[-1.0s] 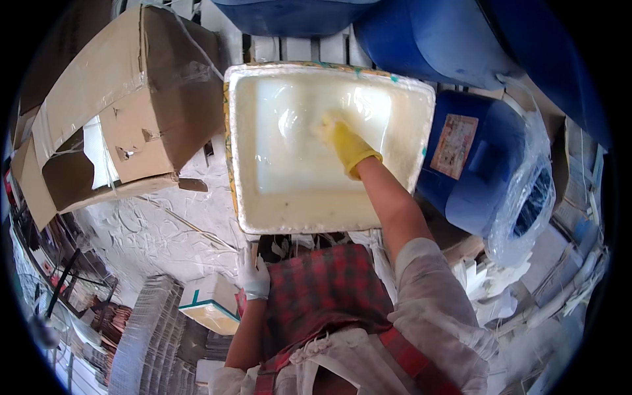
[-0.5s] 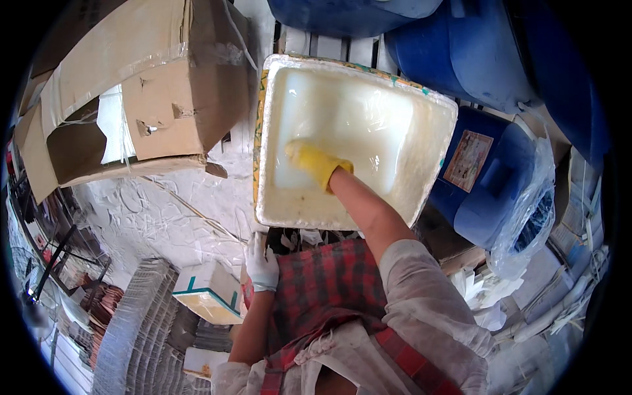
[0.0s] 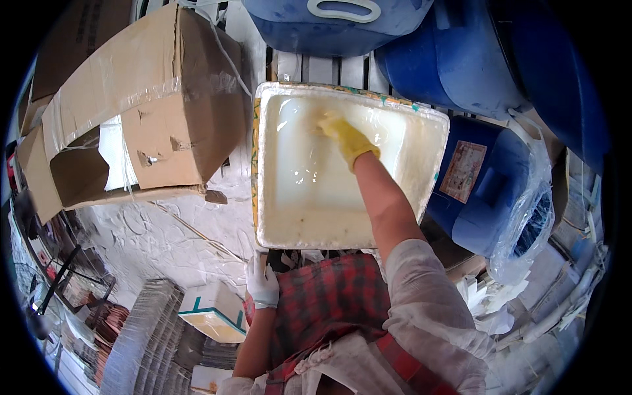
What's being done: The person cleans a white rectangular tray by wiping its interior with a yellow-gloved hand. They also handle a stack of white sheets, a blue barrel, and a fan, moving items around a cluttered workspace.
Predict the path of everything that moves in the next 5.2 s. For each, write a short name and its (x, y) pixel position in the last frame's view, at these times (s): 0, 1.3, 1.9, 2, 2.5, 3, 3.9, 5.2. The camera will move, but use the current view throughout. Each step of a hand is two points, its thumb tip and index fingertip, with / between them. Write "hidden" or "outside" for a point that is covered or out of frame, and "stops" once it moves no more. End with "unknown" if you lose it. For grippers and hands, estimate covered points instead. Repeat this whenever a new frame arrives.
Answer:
left hand: (267, 269)/(257, 252) outside outside outside outside outside unknown
right hand: (324, 122)/(320, 116) (378, 190)/(371, 175) (380, 190)/(373, 179) (376, 188)/(368, 178) (387, 207)/(380, 193) (394, 211)/(388, 198) (392, 214)/(388, 202) (374, 199)/(367, 191)

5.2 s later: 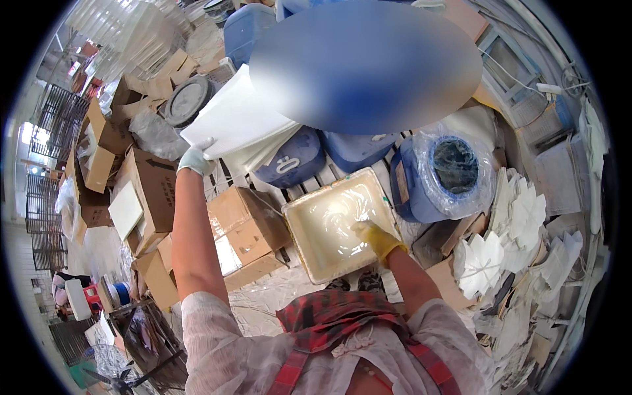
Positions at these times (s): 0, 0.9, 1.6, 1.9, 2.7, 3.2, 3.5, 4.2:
white ribbed sheet: (243, 114) (292, 205) (357, 249) (345, 238) (340, 225) stops
left hand: (208, 136)/(206, 131) (254, 239)/(254, 223) (333, 264)/(335, 264) (326, 254)/(325, 256) (319, 240)/(319, 246) (323, 240)/(321, 246) (327, 247)/(317, 247) (328, 304)/(318, 295)
right hand: (355, 231)/(352, 230) (345, 170)/(328, 185) (377, 235)/(375, 235) (368, 227)/(366, 225) (362, 216)/(365, 214) (366, 220)/(368, 219) (358, 218)/(360, 205) (340, 220)/(334, 203)

